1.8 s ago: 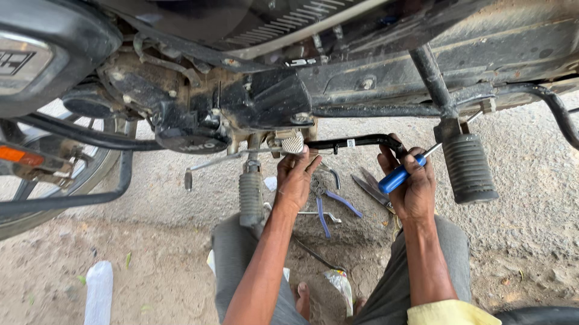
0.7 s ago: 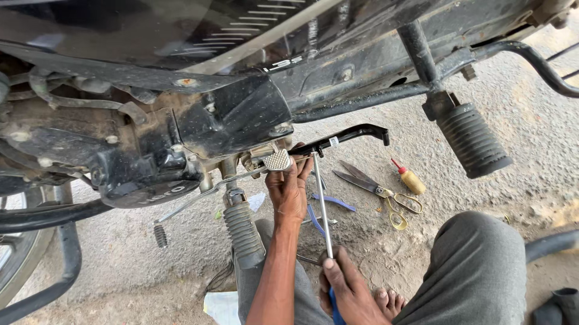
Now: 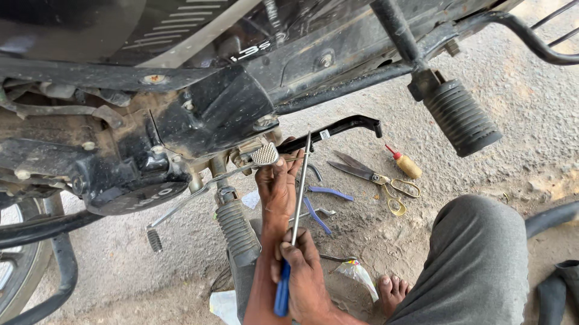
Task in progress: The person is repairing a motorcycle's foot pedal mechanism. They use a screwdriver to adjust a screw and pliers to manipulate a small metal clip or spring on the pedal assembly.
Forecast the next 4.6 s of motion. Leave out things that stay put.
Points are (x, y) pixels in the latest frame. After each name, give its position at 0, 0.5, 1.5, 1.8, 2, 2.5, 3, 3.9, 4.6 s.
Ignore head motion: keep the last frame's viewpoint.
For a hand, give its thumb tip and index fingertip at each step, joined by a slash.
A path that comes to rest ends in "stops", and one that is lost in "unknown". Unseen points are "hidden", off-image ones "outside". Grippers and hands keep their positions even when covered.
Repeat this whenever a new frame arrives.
blue-handled screwdriver: (295, 230) (294, 209) (285, 183) (284, 192) (292, 205) (290, 188) (283, 184) (288, 207) (295, 221)
left hand: (281, 162)/(286, 163) (281, 166)/(286, 166) (284, 169)/(291, 163) (284, 167)/(289, 161) (284, 166)/(290, 155) (282, 162)/(281, 134) (284, 166)/(284, 138) (284, 167)/(285, 142) (276, 177)/(287, 168)
right hand: (285, 246)/(286, 244) (277, 207)/(279, 202) (373, 264)/(377, 253) (274, 192)/(264, 188) (272, 198)/(260, 210) (276, 173)/(284, 161) (234, 184)/(245, 173) (263, 199)/(256, 205) (267, 225)/(269, 237)

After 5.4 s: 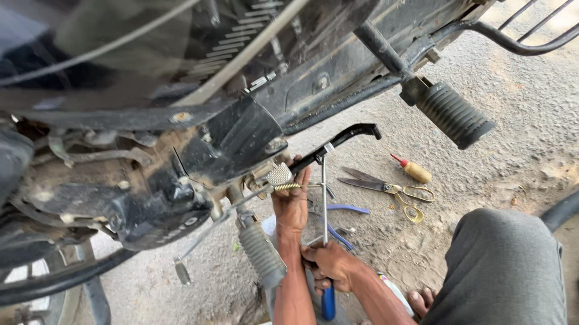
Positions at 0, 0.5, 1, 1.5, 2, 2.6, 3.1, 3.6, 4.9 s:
blue-handled screwdriver: (326, 238) (343, 229) (373, 197) (417, 161) (421, 197) (442, 234) stops
black metal side stand: (334, 142) (336, 143) (340, 145) (343, 155) (338, 156) (339, 155) (341, 159) (337, 147) (337, 147)
brass-colored coil spring: (287, 187) (282, 182) (309, 186) (338, 190) (338, 190) (320, 194) (306, 196) (283, 221) (285, 191)
left hand: (300, 189)/(288, 165) (306, 180)/(287, 158) (305, 176)/(293, 158) (301, 167)/(291, 152) (295, 171)/(298, 160) (295, 167)/(291, 151) (288, 173)/(300, 162) (269, 186)/(292, 163) (281, 180)/(299, 158)
right hand: (300, 245)/(308, 262) (329, 247)/(327, 250) (363, 216)/(381, 223) (392, 179)/(411, 185) (414, 198)/(414, 203) (353, 186)/(350, 175) (331, 196)/(335, 187) (322, 180)/(321, 184) (307, 163)/(305, 172)

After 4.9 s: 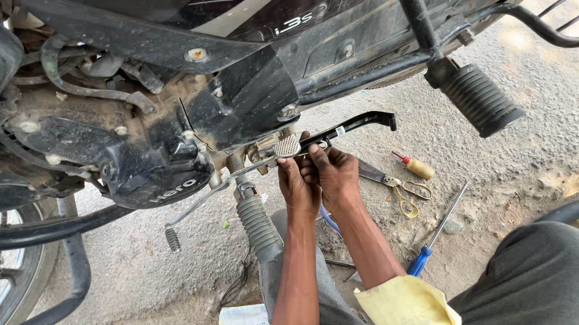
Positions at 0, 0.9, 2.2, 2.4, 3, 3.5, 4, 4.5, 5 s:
blue-handled screwdriver: (438, 232) (438, 232) (359, 231) (329, 230) (301, 225) (299, 222) (311, 219) (312, 218) (315, 212)
left hand: (282, 158)/(303, 138) (288, 159)/(293, 158) (298, 158)/(299, 149) (298, 158)/(292, 143) (298, 161)/(303, 159) (293, 167)/(297, 164) stops
right hand: (312, 144)/(308, 153) (318, 147)/(313, 155) (361, 229)/(347, 232) (333, 233)/(319, 240) (301, 223)/(295, 219) (296, 211)/(295, 210) (307, 199)/(299, 205) (310, 199)/(305, 207) (311, 190)/(311, 198)

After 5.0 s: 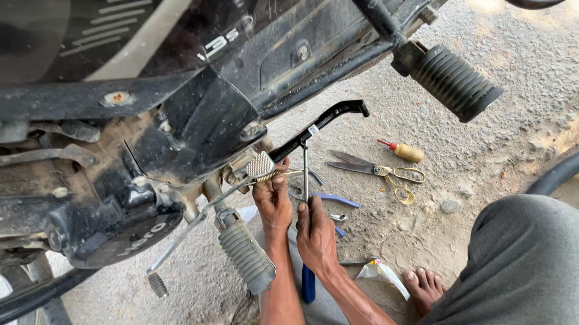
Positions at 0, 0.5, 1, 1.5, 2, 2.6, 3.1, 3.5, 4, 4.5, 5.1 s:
blue-handled screwdriver: (307, 222) (306, 225) (346, 227) (327, 215) (324, 217) (323, 217) (376, 166) (393, 163) (380, 120) (375, 105) (377, 112)
black metal side stand: (318, 125) (318, 124) (326, 133) (324, 127) (323, 128) (325, 137) (309, 195) (314, 186) (324, 123) stops
brass-colored coil spring: (267, 176) (269, 176) (273, 168) (268, 171) (269, 171) (269, 173) (273, 169) (272, 175) (273, 169) (272, 164) (267, 169)
left hand: (279, 175)/(285, 171) (279, 172)/(285, 171) (291, 164)/(296, 160) (276, 170)/(282, 163) (277, 168)/(288, 163) (286, 162)/(286, 156) (282, 177)/(275, 183) (282, 169)/(283, 166) (291, 162)/(280, 160) (285, 157)/(286, 155) (281, 161)/(283, 157)
right hand: (300, 197)/(301, 205) (299, 195)/(297, 208) (328, 194)/(324, 207) (321, 201)/(323, 206) (318, 200)/(319, 211) (318, 200)/(319, 209) (365, 162)/(366, 166) (364, 160)/(375, 161) (358, 109)/(352, 109) (355, 110)/(362, 101) (357, 111)/(357, 102)

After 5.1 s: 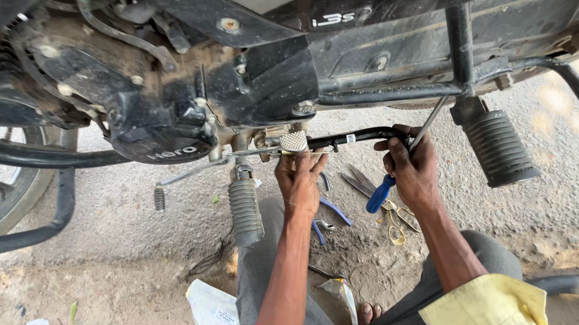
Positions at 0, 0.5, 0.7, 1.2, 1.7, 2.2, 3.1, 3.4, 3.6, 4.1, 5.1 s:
blue-handled screwdriver: (412, 148) (413, 151) (409, 155) (377, 246) stops
blue-handled pliers: (322, 209) (322, 209) (322, 209) (336, 212) (351, 214) (351, 186) (352, 183) (354, 183) (353, 183) (347, 185) (347, 189)
left hand: (306, 151)/(308, 149) (304, 154)/(309, 150) (304, 150)/(310, 152) (305, 149)/(312, 150) (307, 147)/(315, 150) (304, 151)/(312, 150) (302, 152)/(305, 140) (302, 150)/(305, 143) (302, 150)/(300, 136) (302, 147)/(304, 142) (306, 153)/(306, 140)
right hand: (394, 140)/(397, 132) (388, 141)/(394, 132) (396, 150)/(398, 135) (307, 211)/(325, 192) (344, 239)/(337, 220) (350, 233)/(360, 192) (344, 236)/(357, 195) (350, 235)/(361, 191) (348, 238)/(362, 188) (359, 227)/(356, 192) (343, 240)/(356, 194)

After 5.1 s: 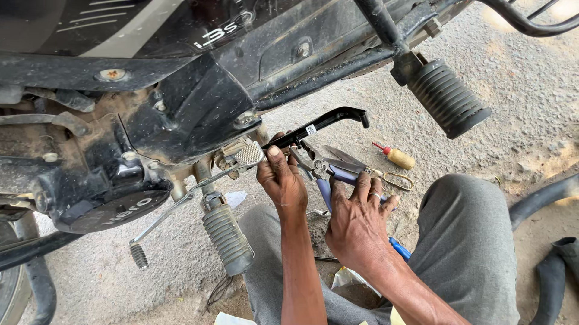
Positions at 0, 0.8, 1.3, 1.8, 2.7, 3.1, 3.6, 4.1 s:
blue-handled pliers: (327, 175) (326, 174) (322, 179) (333, 178) (322, 176) (298, 179) (326, 137) (315, 134)
left hand: (275, 153)/(272, 139) (274, 150)/(275, 139) (275, 152)/(272, 139) (280, 153)/(283, 141) (280, 147)/(292, 135) (272, 149)/(283, 132) (285, 150)/(294, 132) (288, 147)/(293, 130)
right hand: (337, 226)/(337, 177) (338, 226)/(335, 176) (346, 218)/(337, 185) (355, 225)/(342, 175) (334, 228)/(334, 181) (321, 225)/(316, 187) (313, 164)/(318, 156) (300, 152)/(304, 139)

